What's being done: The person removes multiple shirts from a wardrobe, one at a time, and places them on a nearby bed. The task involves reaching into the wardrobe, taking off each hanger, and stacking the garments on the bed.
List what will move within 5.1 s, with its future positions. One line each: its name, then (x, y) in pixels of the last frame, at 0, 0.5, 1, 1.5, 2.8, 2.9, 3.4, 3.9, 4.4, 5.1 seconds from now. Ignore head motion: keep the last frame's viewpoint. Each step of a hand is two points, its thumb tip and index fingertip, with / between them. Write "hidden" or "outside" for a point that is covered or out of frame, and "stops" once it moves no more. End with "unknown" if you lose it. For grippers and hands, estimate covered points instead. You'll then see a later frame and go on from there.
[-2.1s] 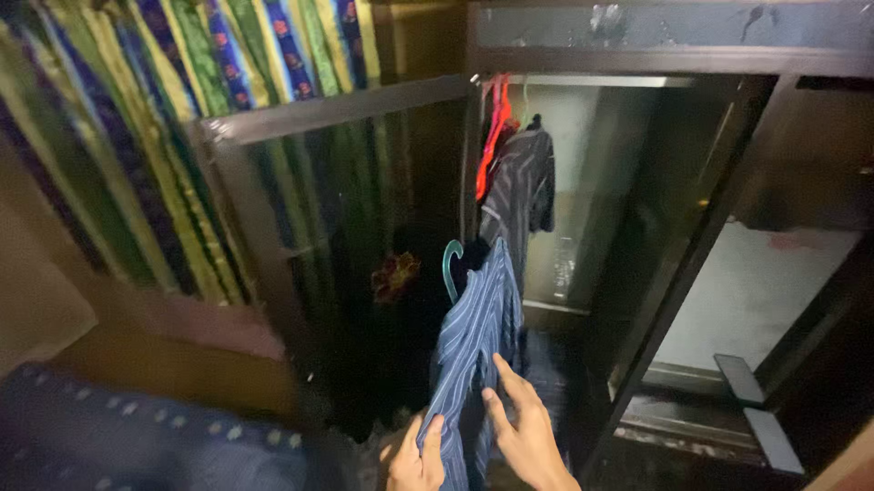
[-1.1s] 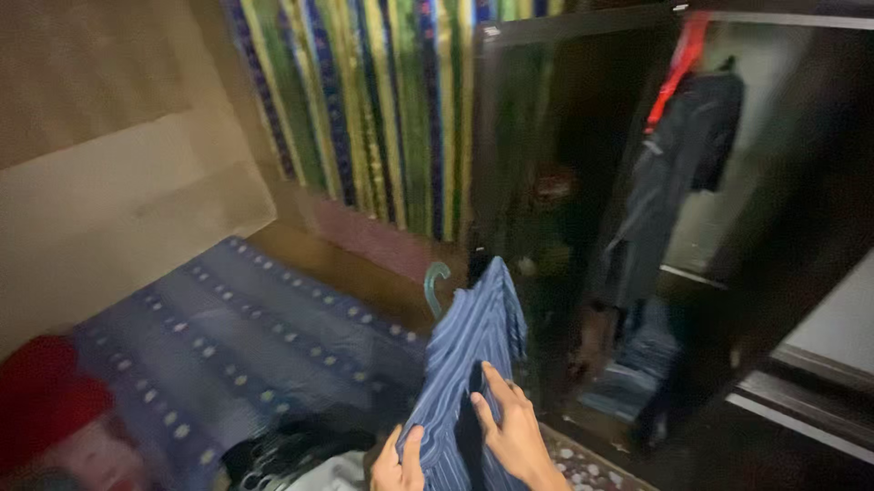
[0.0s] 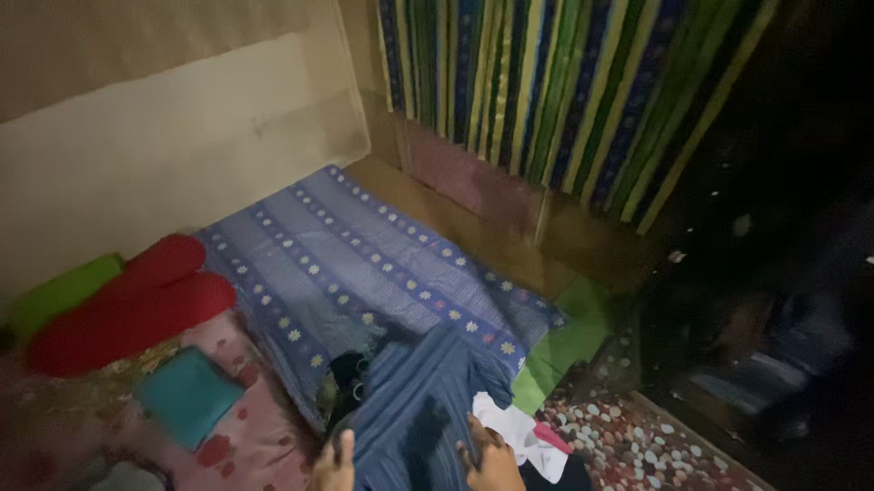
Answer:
blue striped shirt on a teal hanger: (417, 409) (418, 421) (468, 372) stops
left hand: (344, 421)/(316, 409) (408, 442)/(387, 425) (477, 424)/(464, 400) (582, 392)/(567, 365) (769, 346)/(756, 322) (776, 342)/(765, 317) (827, 297)/(816, 274) outside outside outside
right hand: (459, 443)/(468, 410) (467, 452)/(475, 415) (522, 427)/(535, 398) (618, 407)/(636, 379) (844, 389)/outside (852, 381)/outside outside outside outside outside

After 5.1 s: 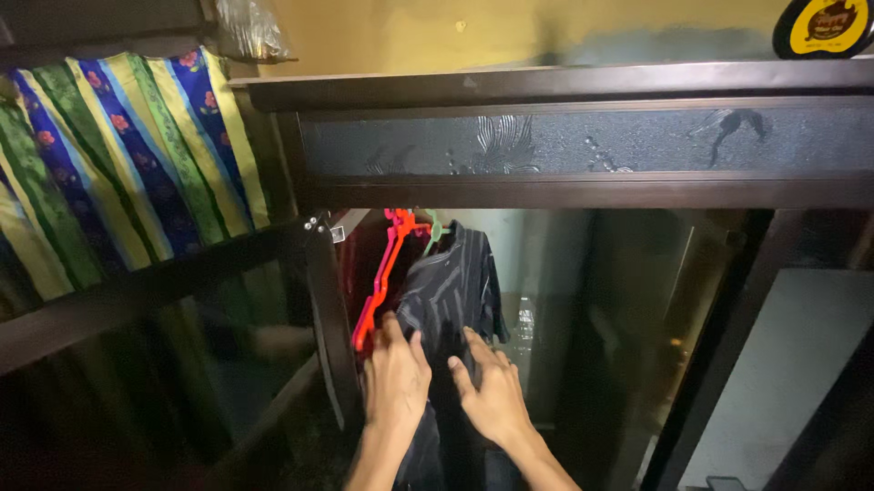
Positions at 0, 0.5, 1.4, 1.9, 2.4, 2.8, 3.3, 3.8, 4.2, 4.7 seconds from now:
dark striped shirt on a green hanger: (444, 341) (442, 351) (446, 420) (424, 488) outside outside outside outside hidden hidden
left hand: (417, 332)/(390, 318) (419, 323)/(410, 340) (403, 430)/(396, 444) outside outside outside outside outside outside outside
right hand: (454, 362)/(469, 330) (448, 353)/(461, 322) (455, 415)/(476, 374) outside/(472, 459) outside outside outside outside outside outside

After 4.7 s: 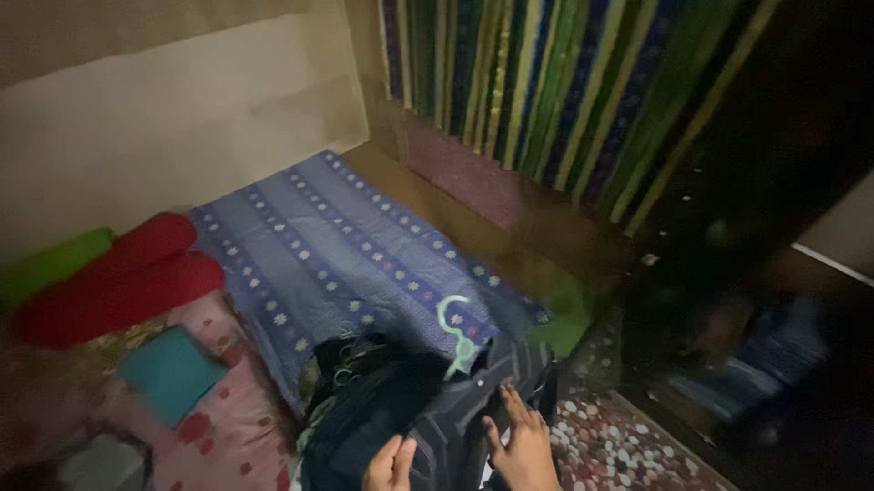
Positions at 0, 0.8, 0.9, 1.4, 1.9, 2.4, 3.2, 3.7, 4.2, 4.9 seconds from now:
dark striped shirt on a green hanger: (467, 426) (397, 410) (406, 410) (441, 373) (441, 373) hidden hidden hidden hidden hidden
left hand: (409, 442)/(397, 439) (377, 426)/(357, 412) (392, 426)/(373, 410) (455, 410)/(440, 387) (568, 380)/(556, 355) (713, 366)/(692, 348) outside/(858, 262) outside outside outside
right hand: (487, 419)/(504, 386) (443, 421)/(455, 386) (446, 416)/(458, 385) (500, 412)/(515, 376) (621, 404)/(645, 373) (778, 407)/(816, 384) outside outside outside outside

